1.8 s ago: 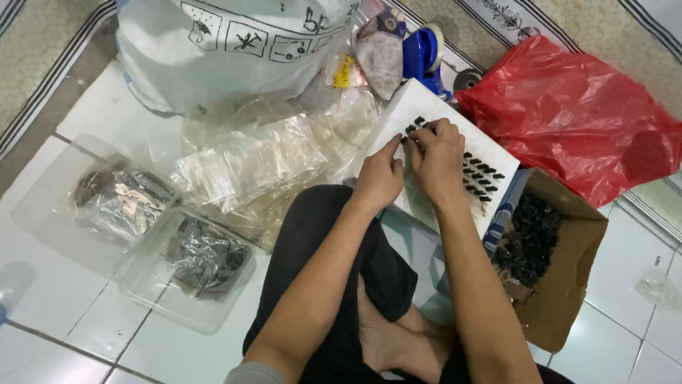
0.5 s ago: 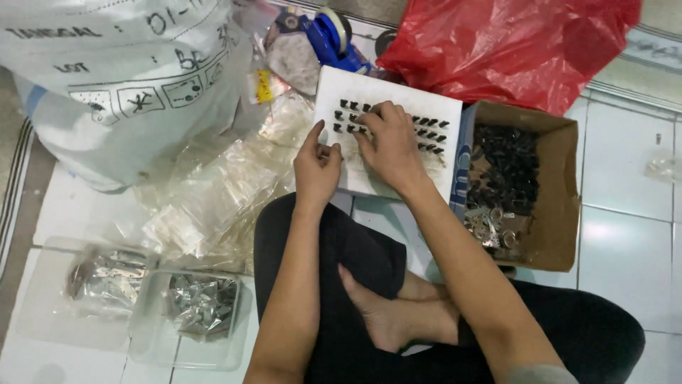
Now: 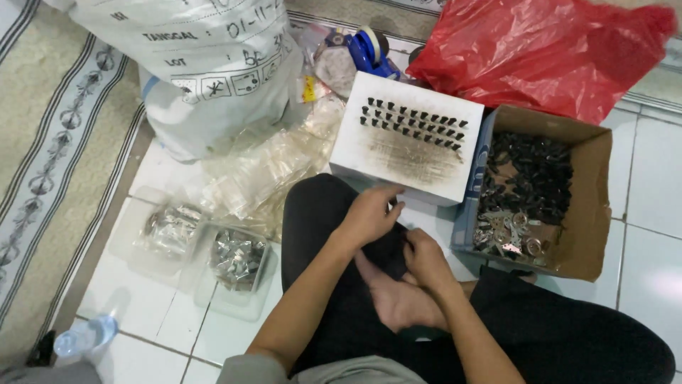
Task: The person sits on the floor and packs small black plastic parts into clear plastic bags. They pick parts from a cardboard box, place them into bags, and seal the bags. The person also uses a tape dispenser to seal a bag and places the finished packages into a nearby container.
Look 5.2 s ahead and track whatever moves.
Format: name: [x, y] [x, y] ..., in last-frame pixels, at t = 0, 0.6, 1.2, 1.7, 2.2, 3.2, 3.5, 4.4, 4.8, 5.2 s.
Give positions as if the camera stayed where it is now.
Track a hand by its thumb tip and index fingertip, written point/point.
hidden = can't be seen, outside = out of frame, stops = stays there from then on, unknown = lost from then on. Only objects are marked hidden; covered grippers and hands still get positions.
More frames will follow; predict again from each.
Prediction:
small clear plastic bag: hidden [283, 168] [305, 191] [406, 206] [421, 242] [451, 241] [439, 240] [441, 252] [442, 248] [430, 260]
left hand: [401, 203]/[406, 189] [274, 174]/[274, 171] [286, 183]/[287, 183] [390, 222]/[399, 206] [372, 231]/[358, 214] [436, 260]/[441, 252] [431, 264]/[435, 254] [426, 254]/[427, 241] [428, 253]/[430, 248] [428, 248]/[430, 247]
right hand: [406, 243]/[403, 240] [406, 238]/[403, 235] [400, 223]/[394, 216] [434, 245]/[446, 204] [469, 246]/[473, 257] [445, 260]/[442, 254] [444, 261]/[443, 249] [441, 275]/[457, 240] [446, 272]/[448, 265] [446, 264]/[442, 244]

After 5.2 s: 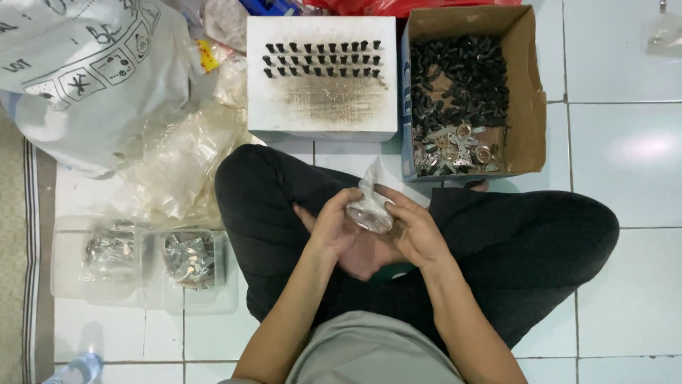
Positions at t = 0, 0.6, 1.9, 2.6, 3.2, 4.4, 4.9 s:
small clear plastic bag: [371, 203] [386, 188] [381, 184] [371, 211] [370, 210] [362, 168] [362, 162]
left hand: [366, 192]/[369, 190] [372, 201]/[369, 192] [362, 198]/[354, 176] [341, 217]/[353, 196] [357, 213]/[360, 205] [347, 165]/[352, 162] [345, 159]/[348, 157]
right hand: [386, 202]/[379, 183] [403, 196]/[406, 181] [397, 210]/[403, 169] [395, 187]/[397, 173] [381, 203]/[375, 193] [366, 69]/[360, 50] [371, 72]/[380, 57]

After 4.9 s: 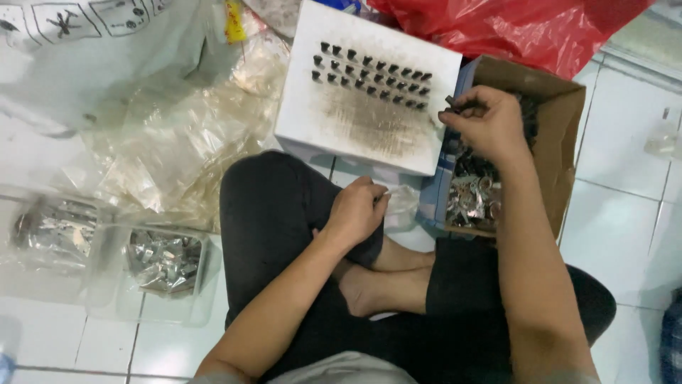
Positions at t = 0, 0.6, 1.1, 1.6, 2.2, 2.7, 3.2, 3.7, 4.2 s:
small clear plastic bag: [400, 205] [396, 221] [400, 206] [397, 204] [400, 204] [391, 203] [399, 211] [397, 199] [410, 145]
bunch of black plastic parts: [455, 106] [403, 209] hidden hidden hidden hidden hidden hidden hidden
bunch of black plastic parts: [424, 92] [424, 92] [424, 92] [424, 92] [439, 106] [397, 198] hidden hidden hidden
bunch of black plastic parts: [413, 87] [413, 87] [413, 87] [413, 87] [413, 87] [413, 87] [413, 87] [417, 87] [454, 107]
left hand: [384, 197]/[384, 193] [391, 208]/[392, 197] [386, 203]/[387, 194] [384, 200]/[386, 193] [385, 196]/[385, 191] [386, 200]/[388, 193] [386, 198]/[386, 192] [384, 190]/[387, 185] [397, 132]/[396, 127]
right hand: [443, 118]/[457, 105] [398, 218]/[403, 210] [414, 190]/[421, 168] [417, 112]/[430, 63] [430, 121]/[432, 100] [387, 206]/[392, 192] [404, 145]/[436, 94] [403, 102]/[409, 81] [440, 114]/[441, 96]

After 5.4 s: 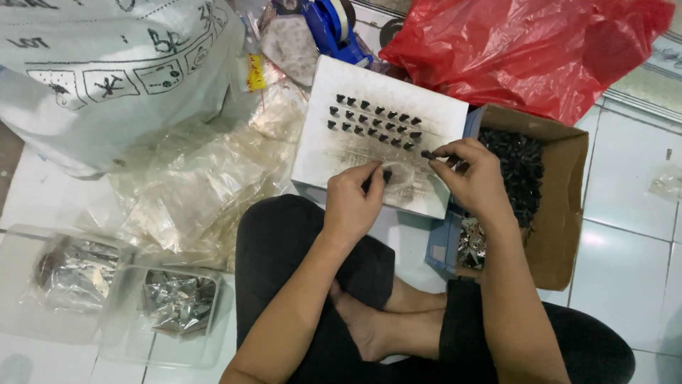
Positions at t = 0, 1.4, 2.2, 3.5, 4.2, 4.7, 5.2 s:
small clear plastic bag: [399, 181] [393, 187] [389, 183] [385, 185] [374, 181] [385, 179] [387, 182]
bunch of black plastic parts: [415, 135] [435, 150] [406, 168] hidden hidden hidden hidden
bunch of black plastic parts: [402, 129] [402, 129] [402, 129] [408, 128] [385, 177] hidden hidden
left hand: [381, 169]/[384, 162] [376, 171]/[380, 166] [379, 167]/[383, 161] [368, 175]/[374, 164] [366, 163]/[368, 156] [369, 179]/[380, 162] [372, 171]/[379, 164]
right hand: [436, 164]/[435, 152] [420, 157]/[425, 140] [399, 168]/[398, 155] [397, 139]/[399, 119] [384, 184]/[373, 161] [398, 174]/[388, 157] [382, 179]/[386, 144]

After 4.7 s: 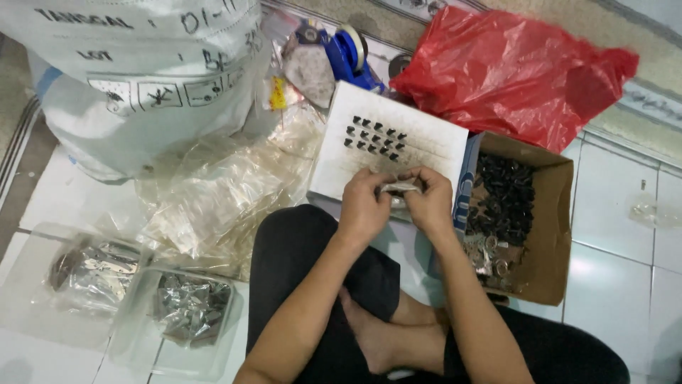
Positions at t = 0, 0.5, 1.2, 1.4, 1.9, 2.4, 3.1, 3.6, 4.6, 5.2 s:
small clear plastic bag: [397, 194] [400, 196] [395, 186] [394, 184] [387, 189] [395, 186] [389, 191] [387, 186] [380, 188] [381, 186]
bunch of black plastic parts: [400, 147] [400, 147] [409, 151] [424, 154] [403, 184] hidden hidden hidden hidden hidden
bunch of black plastic parts: [388, 143] [388, 143] [388, 143] [388, 143] [388, 143] [388, 143] [388, 143] [406, 145] hidden hidden
left hand: [384, 192]/[393, 178] [388, 185]/[394, 179] [380, 176]/[384, 172] [380, 175]/[382, 170] [377, 173]/[379, 169] [380, 177]/[385, 165] [370, 180]/[377, 171] [368, 173]/[373, 165] [360, 179]/[362, 174] [362, 176]/[364, 170]
right hand: [408, 191]/[399, 175] [396, 193]/[399, 163] [398, 159]/[401, 144] [411, 164]/[414, 145] [396, 186]/[388, 168] [398, 197]/[400, 171] [380, 167]/[402, 128] [396, 155]/[397, 138] [392, 170]/[395, 149] [380, 152]/[377, 136]

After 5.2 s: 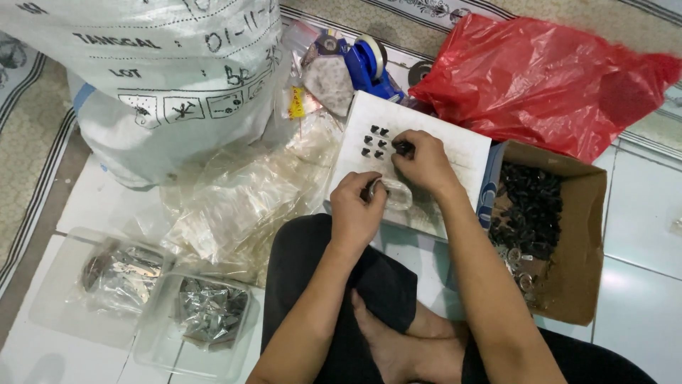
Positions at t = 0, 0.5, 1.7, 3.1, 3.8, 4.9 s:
small clear plastic bag: [395, 194] [385, 194] [390, 191] [381, 192] [394, 196] [386, 187]
bunch of black plastic parts: [403, 147] [396, 189] hidden hidden hidden hidden
bunch of black plastic parts: [382, 144] [382, 144] [382, 144] [388, 188] hidden hidden
right hand: [396, 158]/[393, 142] [394, 196]/[384, 180] [395, 169]/[403, 139] [389, 194]/[381, 175] [367, 152]/[364, 141] [390, 188]/[390, 177]

